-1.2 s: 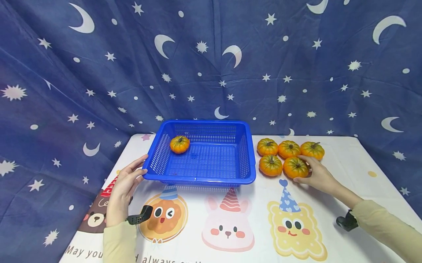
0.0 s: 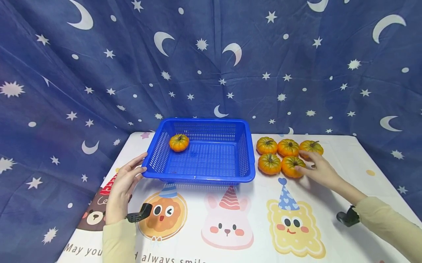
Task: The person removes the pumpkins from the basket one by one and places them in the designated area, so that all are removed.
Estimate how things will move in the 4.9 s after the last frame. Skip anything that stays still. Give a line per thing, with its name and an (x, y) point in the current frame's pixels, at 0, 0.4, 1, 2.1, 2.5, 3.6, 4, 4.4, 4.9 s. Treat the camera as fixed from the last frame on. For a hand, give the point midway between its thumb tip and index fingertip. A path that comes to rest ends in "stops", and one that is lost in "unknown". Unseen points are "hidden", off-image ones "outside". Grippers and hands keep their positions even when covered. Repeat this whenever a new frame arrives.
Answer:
right hand: (297, 159) (296, 150) (286, 139) (253, 127) (243, 125) (209, 122) (197, 122) (189, 124) (182, 128)

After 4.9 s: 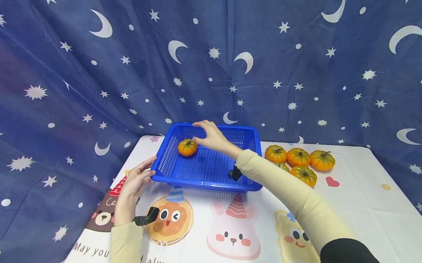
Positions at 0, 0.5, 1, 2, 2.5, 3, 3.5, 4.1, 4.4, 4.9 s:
small orange pumpkin: (187, 148) (187, 148) (187, 148) (185, 148) (185, 149) (185, 149) (185, 148) (187, 140) (190, 137) (197, 134)
right hand: (192, 132) (186, 135) (182, 143) (182, 147) (182, 148) (183, 149) (183, 147) (185, 141) (187, 138) (193, 135)

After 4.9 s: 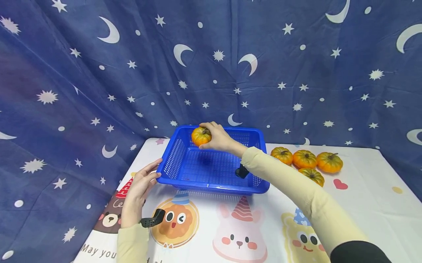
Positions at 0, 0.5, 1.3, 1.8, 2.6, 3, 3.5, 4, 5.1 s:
small orange pumpkin: (202, 136) (210, 138) (228, 142) (246, 145) (274, 149) (287, 154) (301, 157) (314, 161) (337, 175)
right hand: (198, 137) (206, 139) (224, 143) (242, 146) (270, 150) (283, 153) (295, 156) (309, 159) (334, 172)

